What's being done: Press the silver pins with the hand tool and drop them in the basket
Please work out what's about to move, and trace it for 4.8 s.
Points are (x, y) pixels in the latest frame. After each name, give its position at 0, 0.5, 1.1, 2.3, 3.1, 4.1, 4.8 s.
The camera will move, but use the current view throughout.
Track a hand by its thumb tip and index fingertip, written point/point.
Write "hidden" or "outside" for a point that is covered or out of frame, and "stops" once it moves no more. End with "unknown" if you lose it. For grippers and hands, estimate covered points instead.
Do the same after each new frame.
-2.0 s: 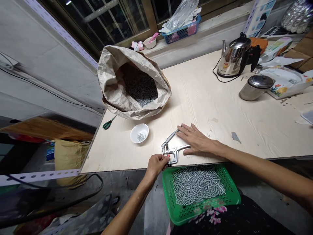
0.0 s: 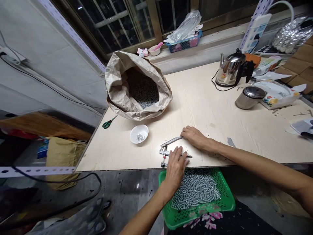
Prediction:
silver metal press pliers: (170, 150) (171, 152) (170, 152) (169, 152) (169, 152) (177, 150) (173, 147)
left hand: (186, 160)/(188, 153) (165, 156)/(162, 158) (154, 152)/(156, 151) (164, 156)/(165, 159) (166, 160)/(161, 167) (180, 155)/(180, 141) (172, 145)/(170, 140)
right hand: (183, 136)/(182, 136) (183, 132)/(181, 135) (182, 133)/(181, 136) (179, 151)/(179, 155) (177, 156)/(172, 135) (181, 156)/(175, 140) (185, 149)/(180, 138)

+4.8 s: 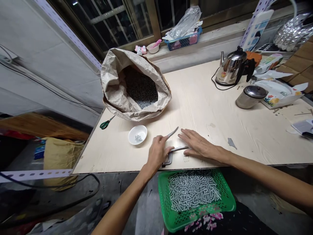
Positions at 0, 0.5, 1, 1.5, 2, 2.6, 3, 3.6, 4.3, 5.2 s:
left hand: (171, 146)/(169, 141) (164, 155)/(164, 157) (168, 156)/(165, 160) (139, 136)/(138, 138) (144, 135)/(144, 137) (165, 156)/(163, 157) (165, 155)/(163, 157) (164, 156)/(163, 159) (167, 161)/(165, 166) (167, 160)/(163, 165)
right hand: (184, 150)/(179, 139) (181, 146)/(181, 147) (181, 145)/(182, 147) (181, 145)/(181, 148) (177, 149)/(180, 149) (182, 150)/(180, 151) (179, 145)/(180, 149) (181, 147)/(181, 151) (180, 150)/(182, 152) (182, 153)/(176, 140)

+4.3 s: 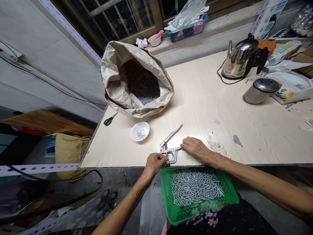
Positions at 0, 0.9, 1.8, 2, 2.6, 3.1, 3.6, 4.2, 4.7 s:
silver metal press pliers: (172, 149) (172, 149) (179, 144) (171, 147) stops
left hand: (169, 157)/(167, 162) (169, 157)/(166, 162) (181, 147)/(180, 142) (185, 154)/(186, 145) (167, 150)/(164, 153) (163, 153)/(158, 157) (142, 137)/(144, 137) (144, 130)/(146, 132) (164, 151)/(164, 154)
right hand: (183, 147)/(185, 150) (184, 150)/(179, 137) (183, 144)/(183, 141) (185, 139)/(182, 135) (183, 129)/(182, 131) (183, 128)/(182, 131) (182, 129)/(181, 132) (182, 130)/(180, 129) (180, 148)/(182, 150)

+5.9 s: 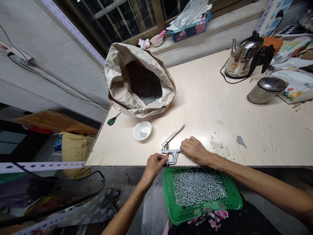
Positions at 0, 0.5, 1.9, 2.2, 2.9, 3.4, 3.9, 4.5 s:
silver metal press pliers: (173, 150) (173, 150) (183, 145) (182, 144) (171, 148) (170, 144) (171, 140) (171, 139)
left hand: (168, 157)/(167, 161) (169, 158)/(165, 163) (184, 150)/(183, 143) (183, 146)/(182, 144) (178, 156)/(177, 150) (162, 152)/(160, 155) (142, 134)/(143, 136) (142, 132)/(144, 134)
right hand: (181, 149)/(184, 151) (181, 151)/(183, 150) (186, 150)/(185, 143) (184, 145)/(184, 142) (180, 133)/(178, 130) (181, 142)/(182, 143) (182, 139)/(182, 141) (181, 139)/(182, 141)

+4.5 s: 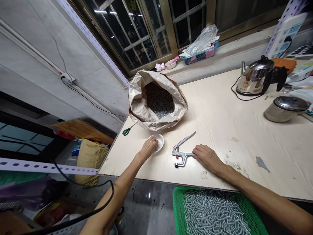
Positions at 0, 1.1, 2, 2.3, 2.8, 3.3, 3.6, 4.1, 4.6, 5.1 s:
silver metal press pliers: (182, 153) (183, 151) (184, 157) (185, 160) (186, 162) (186, 161) (192, 160) (194, 160) (184, 161) (183, 162)
left hand: (154, 143)/(156, 146) (178, 156)/(179, 158) (177, 163)/(177, 166) (179, 167)/(175, 174) (183, 170)/(179, 176) (177, 162)/(175, 162) (193, 165)/(192, 151) (194, 163)/(193, 160) (203, 183)/(200, 168) (178, 166)/(175, 170)
right hand: (194, 154)/(195, 156) (193, 150)/(194, 154) (192, 155)/(195, 158) (194, 165)/(189, 144) (199, 165)/(189, 145) (199, 165)/(193, 150) (199, 166)/(195, 150) (196, 162)/(198, 160) (195, 143)/(194, 145) (194, 165)/(193, 162)

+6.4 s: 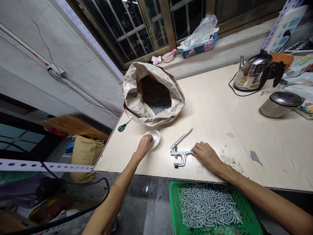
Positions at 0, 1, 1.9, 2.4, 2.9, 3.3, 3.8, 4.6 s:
silver metal press pliers: (181, 152) (181, 154) (180, 153) (182, 157) (183, 160) (184, 159) (192, 155) (182, 156)
left hand: (153, 141)/(154, 142) (175, 152)/(173, 151) (176, 159)/(175, 162) (180, 166)/(176, 169) (181, 170)/(177, 173) (182, 166)/(178, 160) (194, 157)/(192, 155) (176, 161)/(174, 165)
right hand: (194, 152)/(194, 154) (172, 134)/(170, 137) (192, 153)/(193, 156) (192, 157)/(193, 158) (196, 165)/(186, 142) (196, 163)/(192, 150) (197, 154)/(198, 154) (195, 159)/(195, 159)

